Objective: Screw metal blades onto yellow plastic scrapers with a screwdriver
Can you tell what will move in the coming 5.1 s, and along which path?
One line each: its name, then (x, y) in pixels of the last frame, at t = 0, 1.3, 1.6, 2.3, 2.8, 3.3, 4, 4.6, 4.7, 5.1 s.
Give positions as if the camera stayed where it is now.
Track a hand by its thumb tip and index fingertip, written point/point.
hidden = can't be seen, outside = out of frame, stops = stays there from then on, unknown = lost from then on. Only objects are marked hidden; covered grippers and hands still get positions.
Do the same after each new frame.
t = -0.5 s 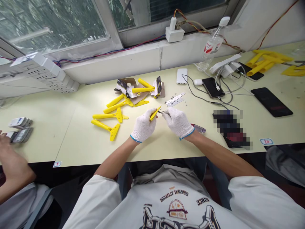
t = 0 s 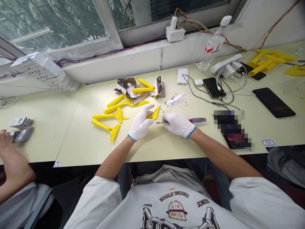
yellow plastic scraper with metal blade: (153, 115) (149, 123) (151, 125) (150, 127) stops
screwdriver with red and clear handle: (183, 122) (192, 121) stops
left hand: (151, 120)/(153, 106) (155, 119)/(157, 111) (158, 121)/(160, 115) (159, 122)/(161, 117) (160, 122)/(163, 116) stops
right hand: (165, 121)/(164, 122) (182, 102)/(185, 106) (168, 112)/(168, 112) (159, 120)/(162, 117) (163, 119)/(165, 114) (163, 120)/(164, 114) (163, 122)/(164, 117) stops

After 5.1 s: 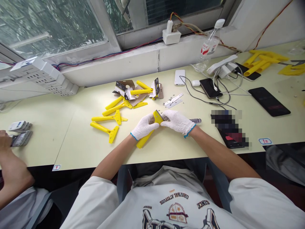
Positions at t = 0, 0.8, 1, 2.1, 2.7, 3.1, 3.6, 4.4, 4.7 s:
yellow plastic scraper with metal blade: (150, 129) (154, 127) (162, 118) (148, 117) (149, 118) (149, 118) (149, 119) (153, 121) (155, 126)
left hand: (159, 125)/(163, 118) (158, 122)/(157, 112) (158, 126)/(163, 114) (151, 113)/(147, 105) (152, 115)/(150, 105) (153, 115)/(150, 105) (152, 116)/(150, 105) (156, 118)/(154, 108) (162, 122)/(161, 112)
right hand: (162, 123)/(162, 120) (161, 121)/(166, 124) (162, 116)/(167, 120) (166, 115)/(168, 109) (162, 117)/(163, 111) (162, 119)/(163, 115) (166, 117)/(167, 115) (164, 116)/(165, 109) (162, 116)/(164, 110)

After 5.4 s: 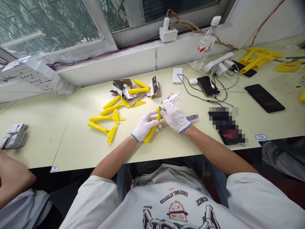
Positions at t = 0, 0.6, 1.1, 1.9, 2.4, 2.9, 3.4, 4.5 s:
yellow plastic scraper with metal blade: (154, 125) (154, 124) (144, 116) (148, 118) stops
screwdriver with red and clear handle: (176, 122) (176, 122) (174, 122) (179, 113) stops
left hand: (160, 122)/(159, 112) (158, 120)/(157, 111) (147, 112)/(144, 104) (152, 116)/(150, 106) stops
right hand: (162, 110)/(163, 112) (163, 109)/(166, 107) (170, 123)/(170, 124) (162, 113)/(163, 107) (163, 113)/(163, 108) (163, 113)/(164, 107) (162, 113)/(163, 107) (166, 109)/(165, 111)

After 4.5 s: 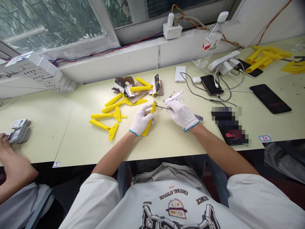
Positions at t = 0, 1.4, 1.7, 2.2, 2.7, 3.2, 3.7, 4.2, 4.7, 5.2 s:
right hand: (168, 107)/(167, 110) (173, 105)/(173, 114) (171, 106)/(171, 113) (168, 109)/(169, 110) (177, 104)/(173, 114) (169, 109)/(168, 108) stops

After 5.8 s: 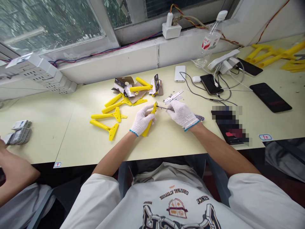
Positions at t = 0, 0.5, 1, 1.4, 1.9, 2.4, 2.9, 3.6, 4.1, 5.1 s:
yellow plastic scraper with metal blade: (151, 119) (150, 119) (150, 119) (149, 117) (150, 118) (153, 116) (156, 123) (162, 127) (170, 133) (178, 127)
folded printed cardboard sleeve: (132, 92) (132, 92) (132, 92) (132, 92) (132, 92) (132, 92) (132, 92) (128, 94) (131, 98) (158, 145)
left hand: (155, 115)/(155, 106) (155, 116)/(155, 106) (155, 116)/(155, 105) (152, 113)/(150, 103) (153, 115)/(152, 105) (158, 118)/(153, 104) (138, 107)/(136, 98) (130, 98)/(124, 95) (129, 103)/(129, 101) (153, 133)/(154, 131)
right hand: (168, 109)/(169, 110) (168, 109)/(168, 110) (168, 109)/(169, 111) (167, 116)/(167, 117) (161, 114)/(161, 108) (162, 109)/(162, 106) (162, 106)/(163, 106) (165, 113)/(164, 108) (180, 132)/(177, 123) (193, 132)/(194, 126)

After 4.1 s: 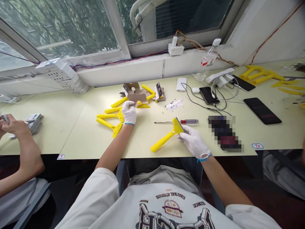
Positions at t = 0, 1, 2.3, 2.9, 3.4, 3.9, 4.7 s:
yellow plastic scraper with metal blade: (169, 135) (177, 129) (171, 133) (172, 135) (170, 139) (155, 142) hidden
folded printed cardboard sleeve: (137, 100) (158, 139) (164, 153) (167, 154) (166, 144) (168, 150) (156, 89)
left hand: (134, 105)/(134, 103) (153, 132)/(155, 131) (157, 146)/(161, 138) (162, 149)/(162, 145) (161, 141)/(162, 137) (161, 145)/(166, 138) (155, 91)/(153, 85)
right hand: (178, 134)/(176, 127) (189, 134)/(191, 129) (181, 129)/(180, 130) (182, 128)/(180, 128) (178, 138)/(178, 143) (169, 148)/(171, 154) (174, 146)/(173, 146)

